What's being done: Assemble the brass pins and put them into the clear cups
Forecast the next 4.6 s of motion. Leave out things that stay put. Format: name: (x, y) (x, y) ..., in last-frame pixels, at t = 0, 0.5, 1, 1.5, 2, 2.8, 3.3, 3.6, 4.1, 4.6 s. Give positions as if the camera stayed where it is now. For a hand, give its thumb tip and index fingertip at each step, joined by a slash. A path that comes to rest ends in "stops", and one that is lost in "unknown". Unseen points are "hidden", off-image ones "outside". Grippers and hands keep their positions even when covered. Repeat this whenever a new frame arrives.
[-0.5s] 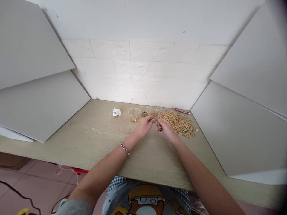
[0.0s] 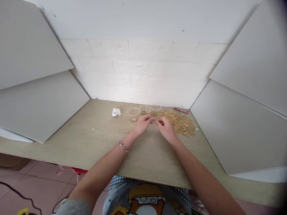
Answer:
left hand: (153, 119)/(155, 121) (154, 119)/(155, 121) (157, 121)/(157, 123) (157, 122)/(157, 124) (158, 122)/(157, 126) (155, 123)/(157, 126) (155, 123)/(157, 126) (155, 122)/(158, 125) (155, 121)/(157, 123) (157, 120)/(157, 122)
right hand: (156, 121)/(157, 124) (157, 121)/(155, 123) (160, 118)/(161, 124) (158, 118)/(161, 125) (158, 119)/(162, 125) (158, 119)/(159, 127) (158, 120)/(158, 126) (158, 120)/(158, 126) (160, 119)/(159, 126) (161, 118)/(160, 123)

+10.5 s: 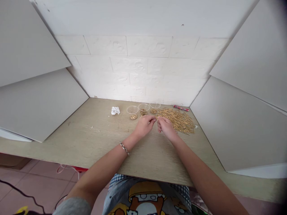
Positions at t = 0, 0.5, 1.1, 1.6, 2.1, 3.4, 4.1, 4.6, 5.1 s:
right hand: (157, 117)/(161, 124) (157, 117)/(161, 124) (158, 117)/(161, 124) (157, 117)/(162, 124) (158, 118)/(161, 124) (157, 119)/(157, 123) (154, 121)/(152, 123) stops

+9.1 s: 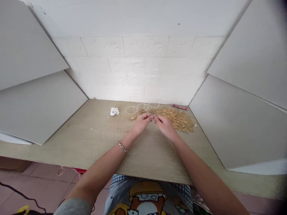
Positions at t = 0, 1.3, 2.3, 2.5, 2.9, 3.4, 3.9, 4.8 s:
left hand: (154, 117)/(154, 118) (155, 119)/(156, 120) (154, 120)/(155, 122) (154, 120)/(155, 122) stops

